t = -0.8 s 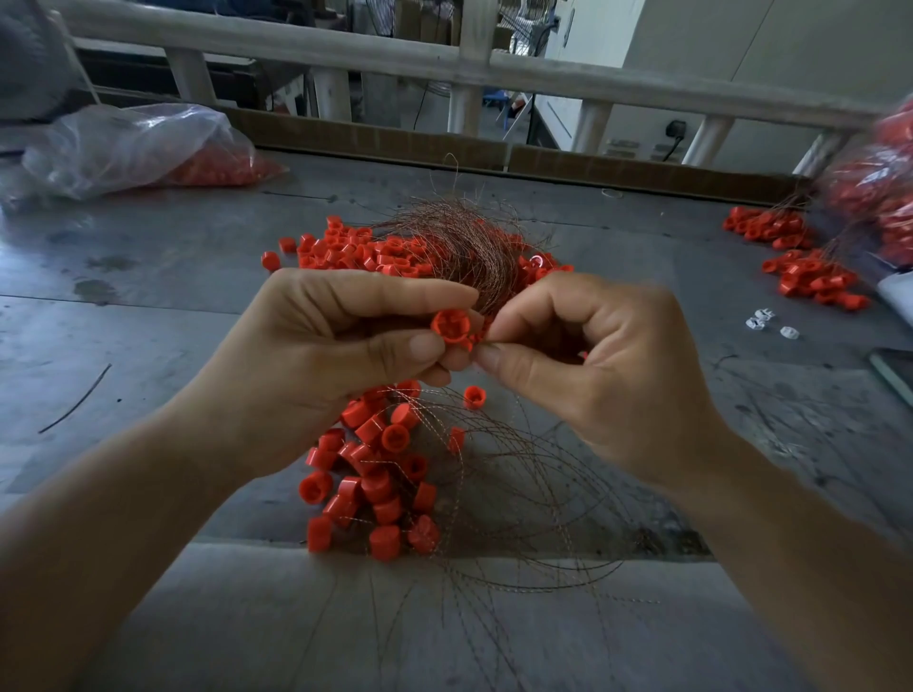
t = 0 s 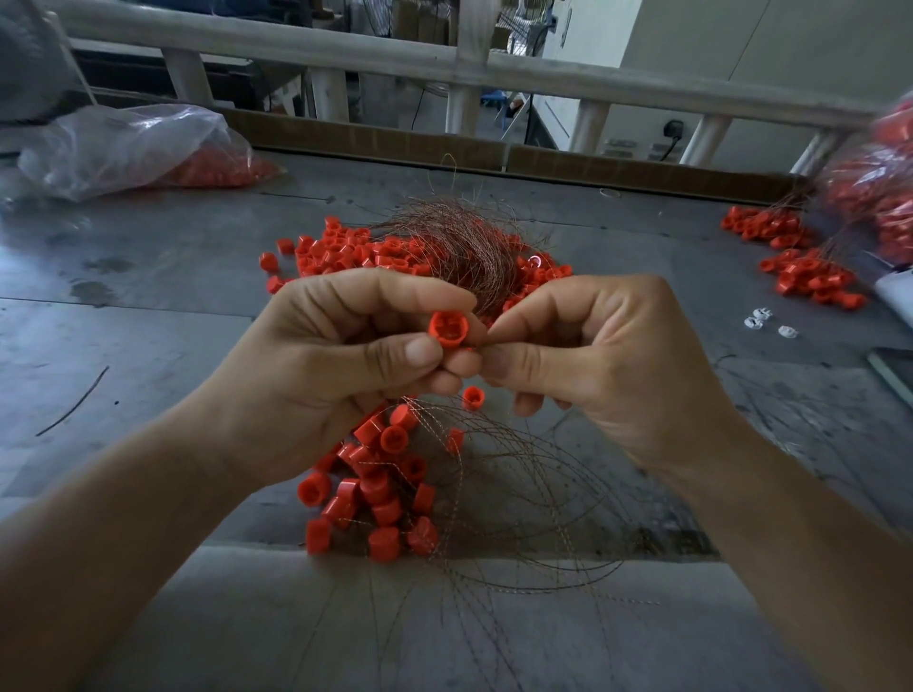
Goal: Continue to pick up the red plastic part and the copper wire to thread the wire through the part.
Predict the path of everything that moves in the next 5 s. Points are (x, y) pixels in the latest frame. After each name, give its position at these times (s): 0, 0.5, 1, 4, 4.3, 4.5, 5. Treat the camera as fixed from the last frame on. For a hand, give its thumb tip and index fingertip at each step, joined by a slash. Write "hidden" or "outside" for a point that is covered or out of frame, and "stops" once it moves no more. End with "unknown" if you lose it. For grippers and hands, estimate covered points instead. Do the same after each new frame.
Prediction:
small red plastic insert: hidden hidden hidden (593, 353) (595, 320) (523, 290) (469, 332)
thin twisted copper wire: (478, 347) (478, 341) (481, 338) hidden (504, 373) (504, 385) (503, 394)
right hand: (478, 365)/(476, 358) (471, 333)/(478, 341) (473, 323)/(483, 340) (582, 356)/(585, 349) (569, 307)/(584, 305) (523, 308)/(510, 264) (456, 353)/(456, 309)

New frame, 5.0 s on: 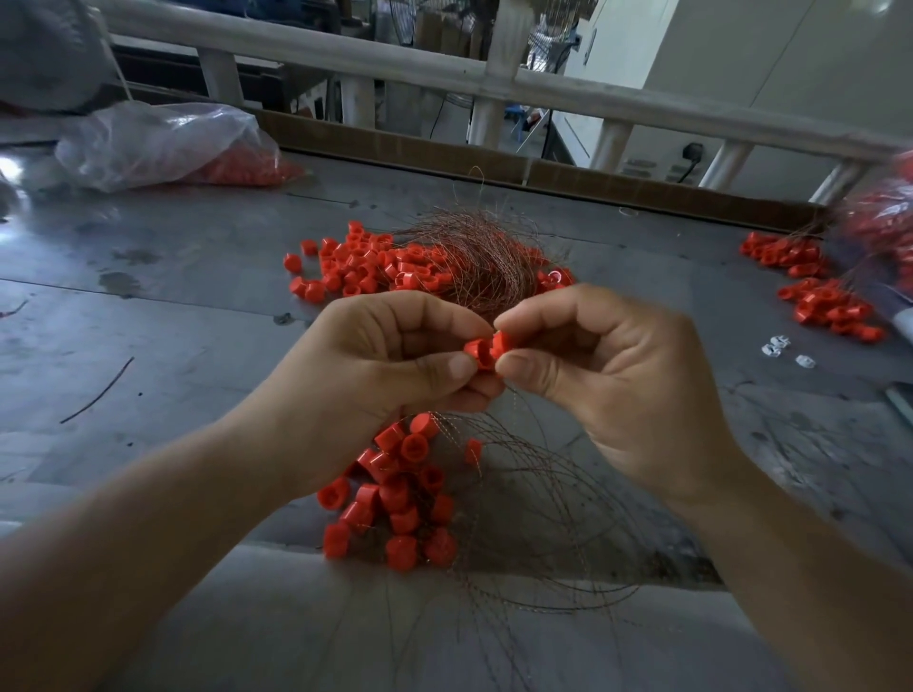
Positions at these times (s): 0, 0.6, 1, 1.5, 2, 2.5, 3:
red plastic cap: (479, 354) (476, 367) (481, 373) (492, 400) (489, 403) (451, 338) (378, 382)
small red plastic insert: (499, 345) (486, 366) (488, 373) (496, 400) (492, 401) (456, 338) hidden
thin twisted copper wire: (529, 410) hidden hidden hidden hidden (482, 391) (542, 400)
left hand: (471, 381)/(504, 346) (477, 395)/(505, 366) (483, 405)/(503, 383) (501, 412)/(520, 351) (513, 436)/(533, 299) (461, 361)/(485, 291) (377, 366)/(390, 326)
right hand: (485, 366)/(487, 322) (476, 377)/(469, 334) (470, 385)/(474, 347) (467, 422)/(446, 387) (455, 414)/(452, 403) (462, 401)/(448, 341) (534, 344)/(534, 365)

